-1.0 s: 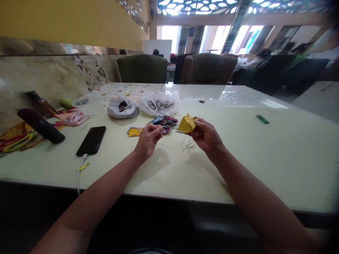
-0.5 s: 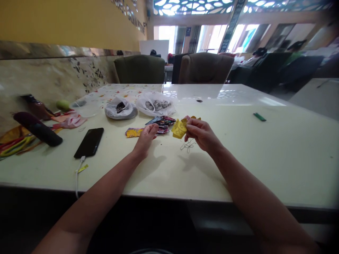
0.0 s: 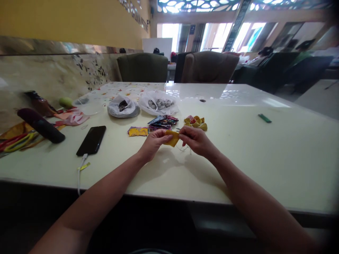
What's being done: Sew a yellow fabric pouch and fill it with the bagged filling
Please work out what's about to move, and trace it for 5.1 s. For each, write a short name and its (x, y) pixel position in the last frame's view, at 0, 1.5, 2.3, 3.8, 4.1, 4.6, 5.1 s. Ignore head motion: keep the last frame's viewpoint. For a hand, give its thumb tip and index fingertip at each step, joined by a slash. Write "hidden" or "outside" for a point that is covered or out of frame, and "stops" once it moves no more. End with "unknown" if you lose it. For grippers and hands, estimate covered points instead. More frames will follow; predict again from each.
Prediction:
sewing needle with thread: (184, 148) (183, 149) (179, 149) (178, 147) stops
right hand: (178, 136)/(181, 140) (173, 135)/(175, 138) (174, 135)/(178, 140) (172, 136)/(176, 138) stops

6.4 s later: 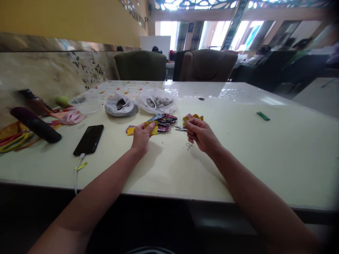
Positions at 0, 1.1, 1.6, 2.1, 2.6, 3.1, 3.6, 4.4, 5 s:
yellow fabric piece: (152, 128) (149, 127) (163, 134) (163, 135) (164, 136) (164, 135) (165, 136) (167, 139) (169, 141)
sewing needle with thread: (188, 143) (206, 135) (174, 134) (174, 135) (175, 136) (174, 136) (175, 136) (176, 138) (175, 141)
left hand: (157, 122)/(154, 123) (154, 121)/(151, 123) (168, 129)/(167, 129) (168, 130)/(167, 129) (170, 132)/(168, 132) (170, 130)/(169, 129) (170, 130)/(169, 130) (173, 133)/(170, 134) (175, 138)/(171, 141)
right hand: (184, 123)/(191, 127) (208, 114)/(210, 115) (175, 131)/(175, 135) (175, 133)/(175, 136) (175, 133)/(175, 138) (175, 133)/(174, 137) (175, 132)/(174, 135) (173, 134)/(173, 137) (174, 134)/(174, 139)

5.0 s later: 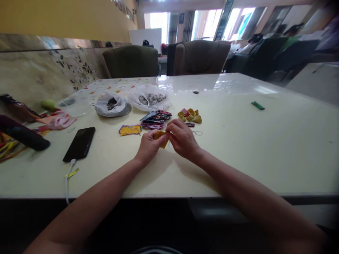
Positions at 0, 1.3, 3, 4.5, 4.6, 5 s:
yellow fabric piece: (163, 139) (149, 128) (133, 124) (70, 111) (73, 110) (86, 110)
sewing needle with thread: (169, 139) (164, 138) (164, 144) hidden (130, 172) (136, 165)
left hand: (169, 136)/(165, 139) (153, 124)/(152, 126) (135, 117)/(134, 118) (66, 105)/(65, 102) (70, 103)/(69, 101) (80, 102)/(82, 101)
right hand: (167, 132)/(167, 137) (167, 128)/(166, 128) (202, 173)/(188, 161) unknown

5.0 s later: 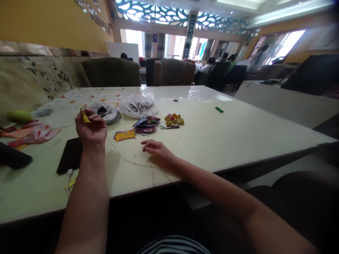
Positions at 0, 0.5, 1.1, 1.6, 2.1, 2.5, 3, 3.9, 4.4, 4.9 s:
yellow fabric piece: (86, 118) (126, 122) (122, 122) (149, 131) stops
sewing needle with thread: (138, 164) (197, 142) (170, 139) (163, 144) stops
left hand: (79, 111)/(84, 110) (128, 113)/(124, 115) (125, 114)/(122, 116) (154, 127)/(153, 128) stops
right hand: (147, 147)/(147, 150) (229, 133)/(229, 135) (141, 165)/(144, 170) (152, 126)/(155, 128) (156, 124)/(158, 128) (155, 127)/(154, 131) (155, 128)/(152, 127) stops

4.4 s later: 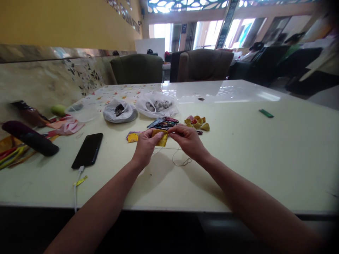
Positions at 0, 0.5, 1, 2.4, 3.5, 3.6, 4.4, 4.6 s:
yellow fabric piece: (162, 138) (162, 138) (162, 139) (161, 140) (154, 134) (155, 134) (146, 133) (146, 133)
sewing needle with thread: (179, 157) (179, 156) (180, 157) (181, 151) (157, 146) (157, 146) (225, 130) (226, 129)
left hand: (166, 132)/(165, 132) (166, 133)/(164, 132) (167, 133)/(167, 131) (164, 137)/(162, 139) (157, 130)/(155, 130) (158, 130)/(156, 131) (148, 128)/(145, 129) (149, 127)/(145, 128)
right hand: (169, 133)/(167, 134) (169, 134)/(167, 134) (170, 135)/(168, 134) (181, 122)/(183, 125) (165, 137)/(163, 137) (163, 140)/(166, 142) (254, 111)/(261, 114) (243, 107)/(250, 111)

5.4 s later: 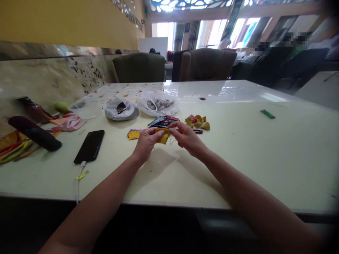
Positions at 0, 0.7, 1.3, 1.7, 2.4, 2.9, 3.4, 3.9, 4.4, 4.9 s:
yellow fabric piece: (163, 136) (162, 135) (163, 136) (163, 135) (163, 137) (164, 137) (164, 138) (166, 141) (159, 135) (144, 129)
sewing needle with thread: (172, 140) (170, 140) (171, 140) (171, 140) (172, 140) (173, 139) (173, 140) (172, 142) (174, 140) (217, 120)
left hand: (166, 131)/(166, 130) (165, 131)/(164, 131) (166, 132)/(165, 132) (166, 131)/(162, 132) (167, 130)/(164, 131) (168, 132)/(166, 131) (169, 133)/(167, 133) (171, 136)/(167, 138) (161, 131)/(158, 133) (145, 123)/(141, 125)
right hand: (168, 129)/(171, 131) (169, 132)/(168, 135) (168, 134)/(167, 135) (169, 133)/(167, 135) (169, 133)/(167, 134) (170, 133)/(168, 133) (169, 134)/(169, 135) (168, 134)/(169, 137) (204, 105)/(209, 109) (277, 106)/(278, 107)

